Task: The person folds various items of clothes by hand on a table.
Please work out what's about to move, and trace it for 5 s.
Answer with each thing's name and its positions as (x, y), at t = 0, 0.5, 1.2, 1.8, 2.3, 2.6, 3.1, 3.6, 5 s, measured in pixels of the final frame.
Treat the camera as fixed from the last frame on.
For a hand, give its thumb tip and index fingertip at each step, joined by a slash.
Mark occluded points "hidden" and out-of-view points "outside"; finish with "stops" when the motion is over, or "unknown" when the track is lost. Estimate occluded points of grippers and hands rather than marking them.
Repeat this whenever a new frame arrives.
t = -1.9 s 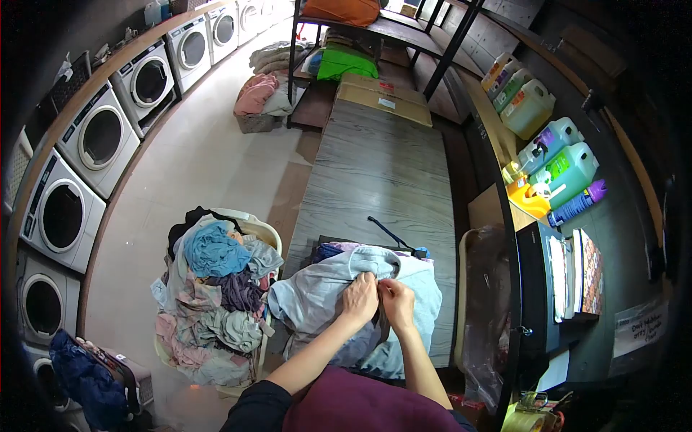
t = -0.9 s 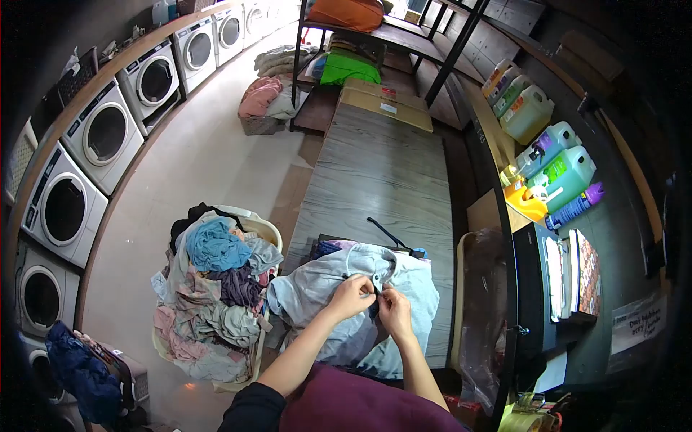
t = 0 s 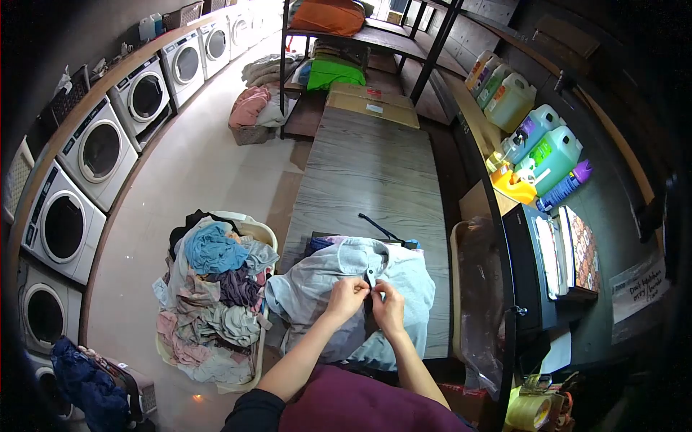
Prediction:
light gray polo shirt: (355, 297) (354, 296) (353, 296) (357, 296) (368, 299) (369, 302) (369, 302) (364, 300) (350, 309)
left hand: (366, 290)/(365, 286) (365, 287)/(364, 285) (364, 287)/(359, 278) (366, 287)/(360, 280) (368, 313)/(369, 308) (367, 312)/(366, 309) (370, 308)/(368, 305) (365, 305)/(355, 295) (359, 260)/(360, 253)
right hand: (374, 291)/(377, 289) (372, 288)/(371, 288) (373, 288)/(373, 284) (375, 303)/(377, 302) (377, 309)/(379, 309) (378, 312)/(379, 311) (380, 310)/(379, 307) (377, 312)/(377, 306) (381, 270)/(386, 264)

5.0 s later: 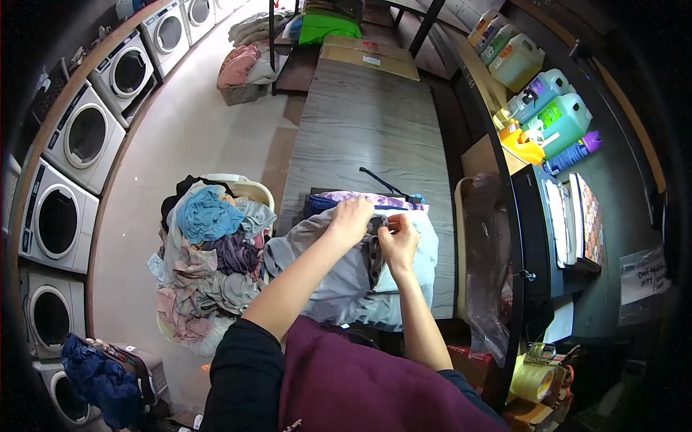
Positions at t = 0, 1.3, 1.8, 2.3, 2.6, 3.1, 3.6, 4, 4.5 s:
light gray polo shirt: (355, 270) (353, 265) (357, 268) (359, 270) (358, 269) (363, 271) (369, 269) (373, 268) (389, 271)
left hand: (363, 217)/(364, 209) (355, 180)/(353, 183) (362, 215)/(349, 206) (341, 181)/(346, 182) (339, 214)/(314, 192) (356, 222)/(364, 192) (388, 209)/(378, 198) (344, 225)/(316, 203) (334, 221)/(331, 188)
right hand: (387, 228)/(392, 221) (402, 227)/(405, 218) (408, 211)/(410, 211) (400, 228)/(401, 221) (390, 244)/(393, 242) (395, 242)/(400, 236) (394, 259)/(392, 250) (400, 240)/(408, 236) (426, 270)/(434, 264)

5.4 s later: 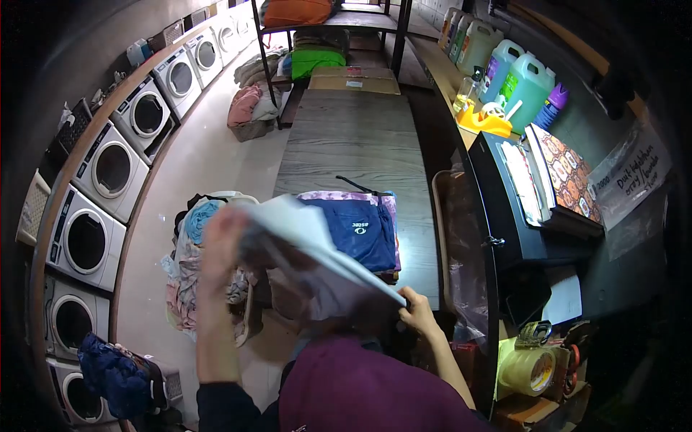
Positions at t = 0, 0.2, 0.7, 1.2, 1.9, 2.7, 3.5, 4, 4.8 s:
light gray polo shirt: (311, 265) (254, 273) (145, 123) (312, 248) (306, 256) (246, 158) (286, 252) (282, 231) (278, 250)
left hand: (241, 214)/(247, 211) (104, 230)/(115, 217) (55, 151)/(65, 131) (221, 312)/(231, 312) (222, 309)/(223, 308) (141, 156)/(148, 151) (225, 321)/(223, 310) (210, 243)/(209, 255) (206, 289)/(197, 290)
right hand: (402, 308)/(400, 296) (423, 279)/(417, 261) (498, 104)/(473, 75) (410, 302)/(411, 288) (412, 302)/(422, 297) (442, 92)/(442, 84) (410, 278)/(409, 272) (394, 205)/(394, 210) (382, 239)/(386, 230)

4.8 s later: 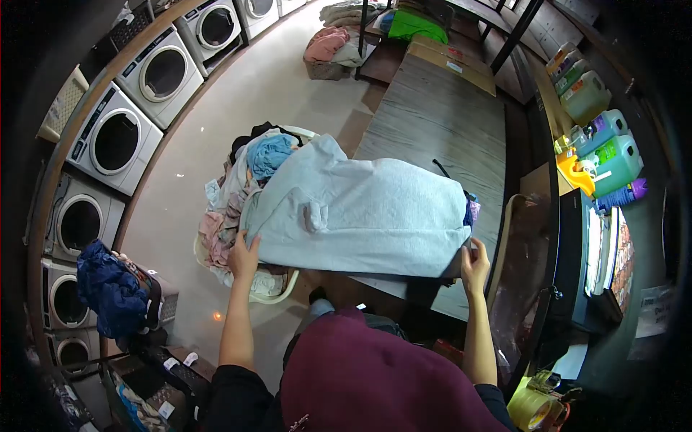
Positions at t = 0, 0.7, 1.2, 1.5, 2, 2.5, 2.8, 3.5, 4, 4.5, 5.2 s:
light gray polo shirt: (357, 218) (358, 208) (352, 199) (351, 217) (354, 227) (345, 231) (342, 228) (343, 230) (345, 233) stops
left hand: (257, 235)/(244, 232) (283, 164)/(276, 156) (316, 136)/(312, 136) (263, 230)/(267, 218) (295, 225)/(290, 218) (286, 221)/(284, 218) (298, 229)/(292, 207) (299, 232)/(303, 218) (303, 239)/(302, 233) (299, 240)/(300, 233) (304, 233)/(297, 236)
right hand: (465, 247)/(471, 239) (455, 186)/(452, 170) (459, 175)/(455, 166) (465, 238)/(461, 229) (424, 227)/(435, 204) (308, 236)/(306, 214) (320, 230)/(316, 209) (313, 240)/(315, 235) (311, 243)/(318, 235) (322, 242)/(326, 240) (312, 245)/(323, 236)

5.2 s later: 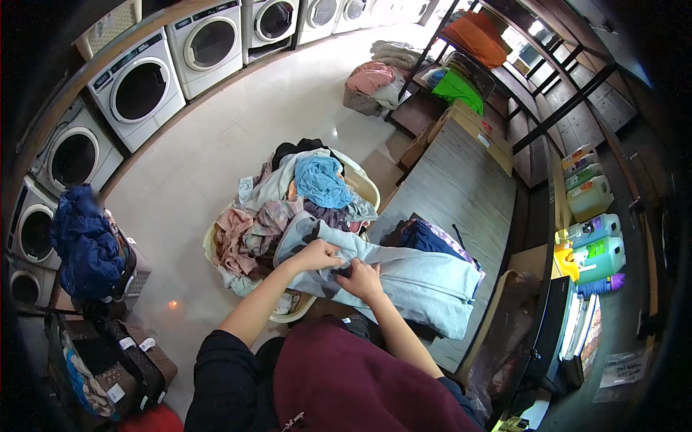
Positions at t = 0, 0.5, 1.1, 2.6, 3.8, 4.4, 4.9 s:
light gray polo shirt: (381, 273) (381, 274) (379, 272) (385, 273) (381, 272) (380, 265) (369, 258)
left hand: (340, 263)/(329, 264) (330, 268)/(331, 262) (333, 264)/(337, 255) (307, 200)/(302, 206) (322, 229)/(321, 223) (293, 225)/(303, 236) (297, 217)/(316, 238)
right hand: (341, 277)/(352, 270) (341, 276)/(350, 271) (344, 272)/(352, 262) (460, 305)/(473, 294) (469, 268)/(476, 270) (478, 281)/(484, 283) (448, 247)/(448, 257)

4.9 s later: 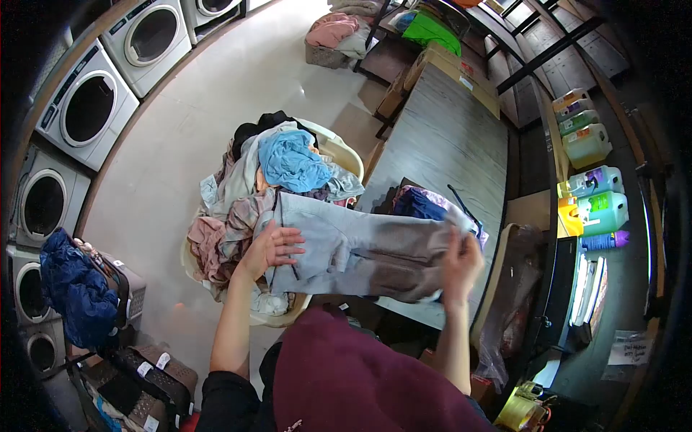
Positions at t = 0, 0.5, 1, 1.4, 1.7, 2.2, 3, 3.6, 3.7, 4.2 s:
light gray polo shirt: (362, 253) (318, 248) (322, 246) (320, 248) (323, 257) (391, 184) (450, 253) (452, 253) (452, 253) (465, 256)
left hand: (271, 219)/(297, 233) (279, 231)/(285, 227) (289, 229)/(275, 205) (348, 235)/(348, 210) (338, 242)/(336, 225) (345, 211)/(349, 195) (456, 301)/(474, 291) (415, 285)/(409, 277) (403, 282)/(392, 278) (440, 273)/(432, 272)
right hand: (453, 231)/(455, 241) (375, 250)/(383, 252) (360, 274)/(375, 275) (352, 281)/(367, 271) (362, 295)/(368, 290) (471, 195)/(475, 190) (495, 252)/(502, 243) (488, 266)/(495, 258) (484, 276)/(493, 267) (478, 299)/(483, 281)

